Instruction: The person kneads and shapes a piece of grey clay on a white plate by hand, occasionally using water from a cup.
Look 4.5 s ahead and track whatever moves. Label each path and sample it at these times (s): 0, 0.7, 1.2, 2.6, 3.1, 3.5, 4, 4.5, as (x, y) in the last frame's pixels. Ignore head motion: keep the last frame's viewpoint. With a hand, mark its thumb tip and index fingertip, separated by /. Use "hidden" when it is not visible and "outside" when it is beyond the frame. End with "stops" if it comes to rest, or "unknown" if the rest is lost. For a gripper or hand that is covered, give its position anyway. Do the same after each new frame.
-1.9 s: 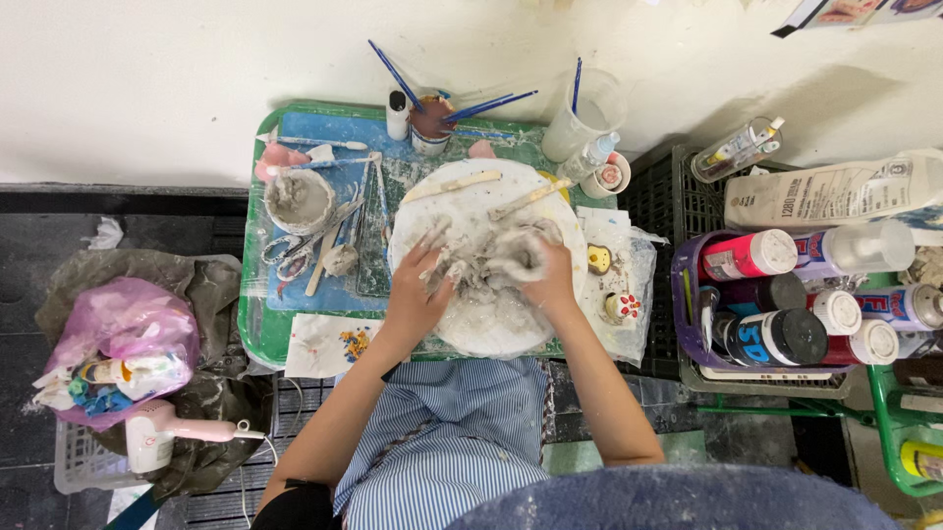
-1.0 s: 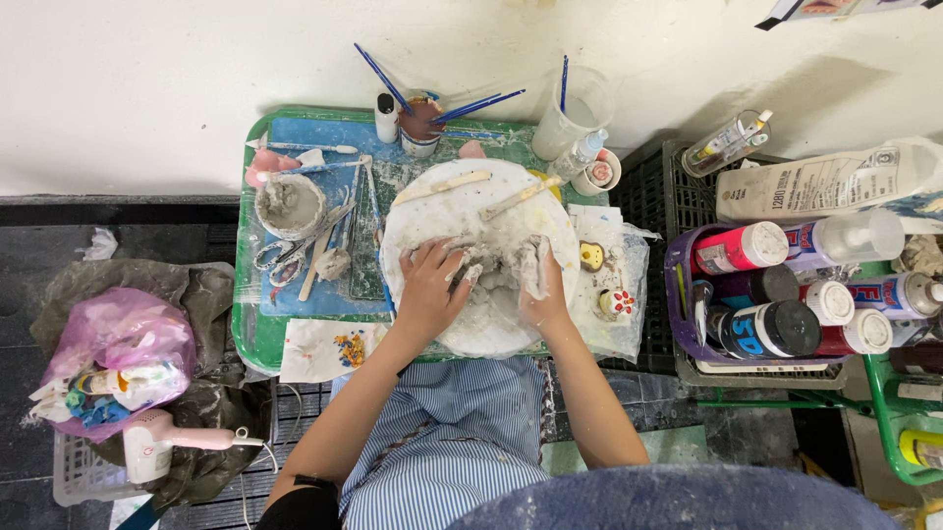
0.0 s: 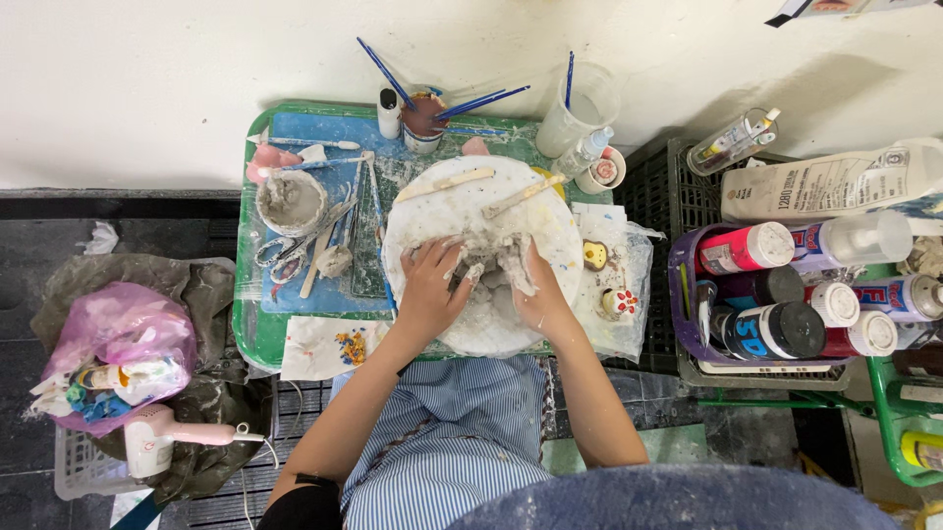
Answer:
large lump of grey clay: (491, 266) (488, 265) (483, 264) (484, 264) (470, 265) (471, 265) (485, 268) (491, 262)
left hand: (468, 282)/(461, 246) (482, 273)/(481, 254) (467, 267)/(469, 251) (457, 291)/(449, 253) (456, 286)/(453, 252) (467, 292)/(450, 241) (477, 284)/(478, 246) (502, 292)/(467, 230)
right hand: (510, 271)/(522, 227) (502, 297)/(511, 244) (497, 289)/(505, 242) (497, 298)/(507, 241) (498, 279)/(490, 237) (498, 310)/(501, 249) (501, 317)/(494, 276) (496, 322)/(491, 272)

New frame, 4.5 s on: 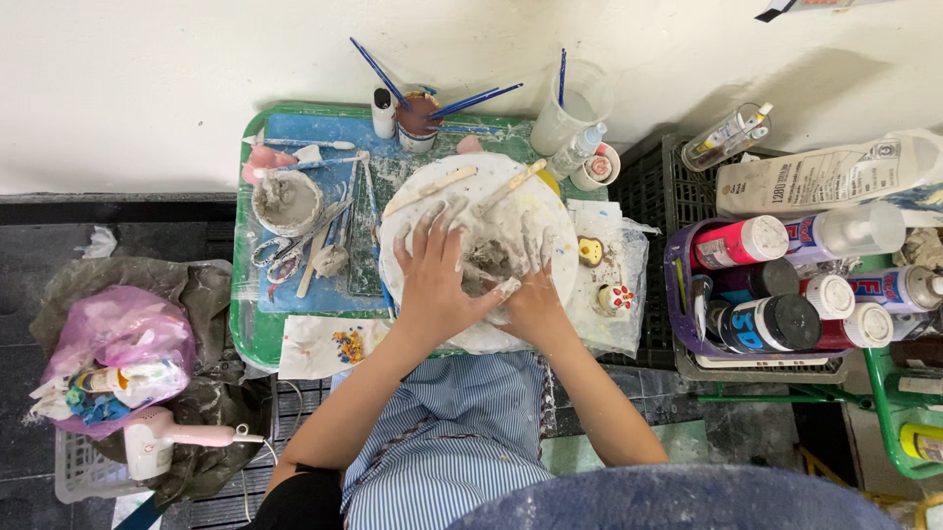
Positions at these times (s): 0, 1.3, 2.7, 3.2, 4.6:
left hand: (498, 293)/(462, 231) (454, 286)/(447, 256) (455, 287)/(453, 265) (444, 288)/(446, 262) (457, 302)/(442, 253)
right hand: (494, 322)/(487, 272) (499, 280)/(501, 244) (502, 275)/(504, 237) (518, 281)/(519, 230) (504, 291)/(531, 236)

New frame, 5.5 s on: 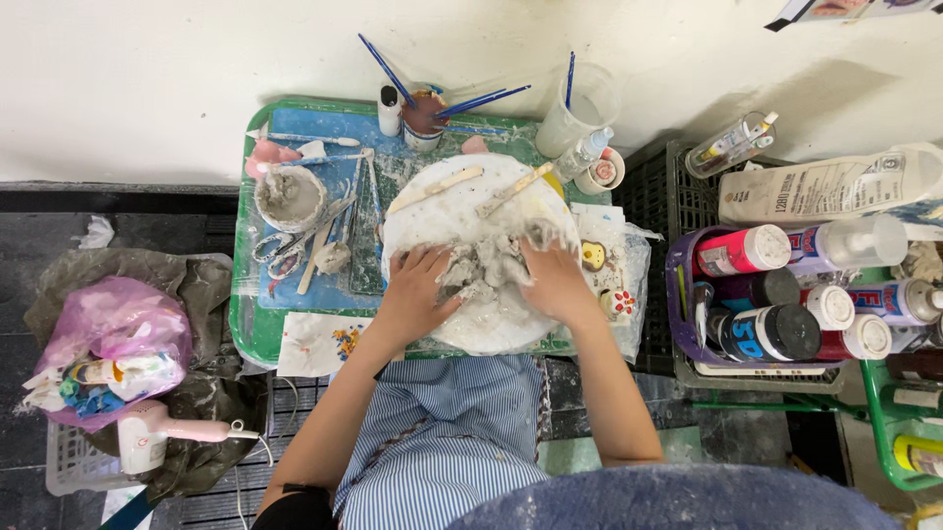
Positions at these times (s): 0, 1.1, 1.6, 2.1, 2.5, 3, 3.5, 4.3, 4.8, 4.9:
large lump of grey clay: (483, 265) (469, 270) (501, 288) (488, 287) (483, 282) (479, 281) (485, 287) (451, 276) (432, 271) (432, 271)
left hand: (458, 301)/(446, 251) (443, 291)/(426, 249) (470, 321)/(467, 272) (451, 302)/(440, 260) (460, 313)/(456, 265) (455, 318)/(454, 253) (460, 325)/(452, 256) (411, 282)/(415, 238) (382, 281)/(364, 243) (404, 283)/(373, 246)
right hand: (513, 283)/(521, 230) (529, 285)/(548, 266) (518, 262)/(554, 220) (550, 266)/(554, 240) (531, 277)/(524, 239) (516, 282)/(519, 250) (488, 319)/(513, 266) (459, 309)/(478, 249) (435, 289)/(436, 253) (439, 282)/(441, 255)

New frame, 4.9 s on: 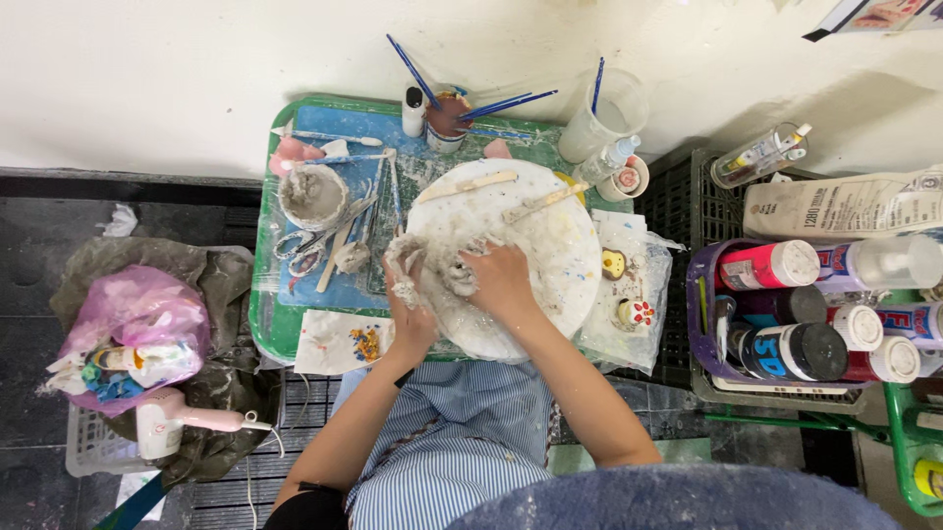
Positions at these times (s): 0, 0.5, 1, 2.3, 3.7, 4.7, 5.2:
large lump of grey clay: (449, 272) (474, 274) (476, 274) (456, 272) (496, 286) (495, 287) (480, 286)
left hand: (421, 284)/(392, 245) (434, 289)/(408, 244) (441, 281)/(424, 240) (431, 292)/(417, 244) (486, 319)/(478, 271) (480, 309)/(471, 282) (446, 324)/(434, 299)
right hand: (456, 284)/(459, 257) (522, 295)/(522, 259) (523, 317)/(532, 290) (459, 290)/(478, 259) (510, 319)/(523, 272) (505, 320)/(527, 261) (518, 318)/(519, 286)

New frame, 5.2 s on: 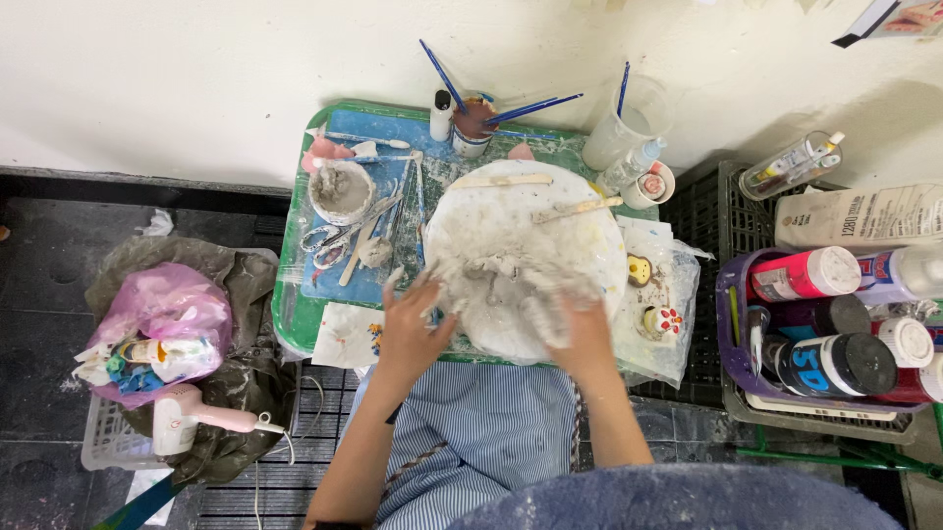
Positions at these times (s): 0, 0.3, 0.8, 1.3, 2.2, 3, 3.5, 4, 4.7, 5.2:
large lump of grey clay: (494, 275) (477, 285) (482, 292) (519, 288) (527, 294) (559, 288) (549, 275) (543, 282) (533, 268) (533, 279)
small grey clay ball: (374, 252) (374, 252) (374, 252) (366, 253) (526, 280) hidden hidden hidden hidden hidden
left hand: (459, 310)/(448, 285) (449, 317)/(433, 283) (455, 315)/(443, 282) (400, 278)/(382, 251) (528, 318)/(510, 266) (555, 312)/(552, 250) (527, 300)/(518, 248) (539, 288)/(527, 249) (514, 265)/(509, 229) (514, 311)/(502, 262)
right hand: (529, 307)/(531, 275) (500, 316)/(514, 278) (502, 336)/(510, 285) (524, 328)/(551, 282) (537, 307)/(545, 268) (555, 295)/(563, 263) (546, 293)/(564, 254) (529, 294)/(547, 260) (530, 267)/(542, 240) (575, 282)/(602, 241)

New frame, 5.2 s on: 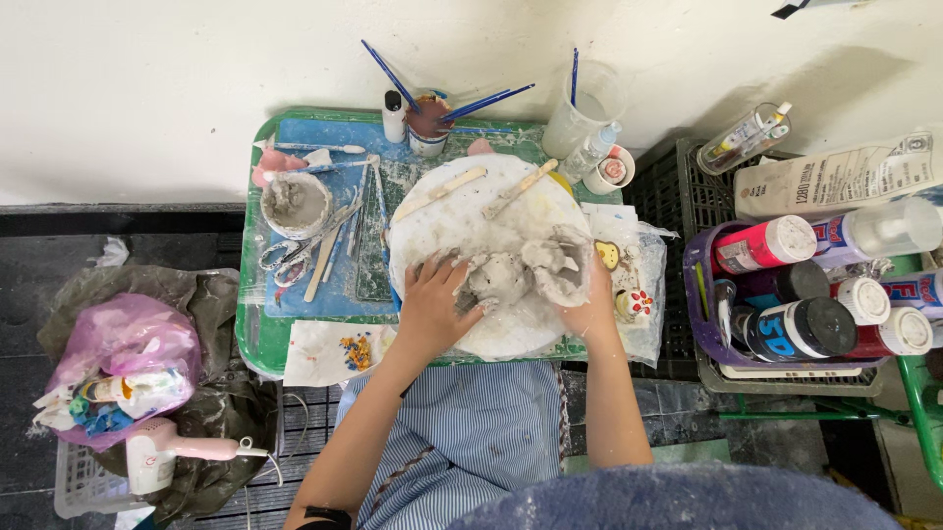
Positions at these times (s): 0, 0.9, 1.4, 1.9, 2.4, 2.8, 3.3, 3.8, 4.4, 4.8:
large lump of grey clay: (498, 277) (495, 273) (483, 277) (472, 273) (478, 275) (472, 274) (478, 286) (495, 274) stops
left hand: (483, 311)/(466, 263) (474, 312)/(458, 259) (477, 307)/(454, 260) (475, 303)/(452, 258) (469, 298)/(449, 256) (462, 301)/(437, 247) (449, 290)/(433, 247) (450, 287)/(434, 246) (449, 290)/(438, 245) (472, 306)/(463, 264)
right hand: (539, 275)/(561, 232) (499, 309)/(510, 238) (487, 295)/(499, 236) (480, 268)/(485, 229) (517, 262)/(513, 228) (497, 305)/(501, 245) (486, 312)/(493, 251) (494, 286)/(501, 243) (505, 301)/(508, 251) (495, 316)/(524, 264)

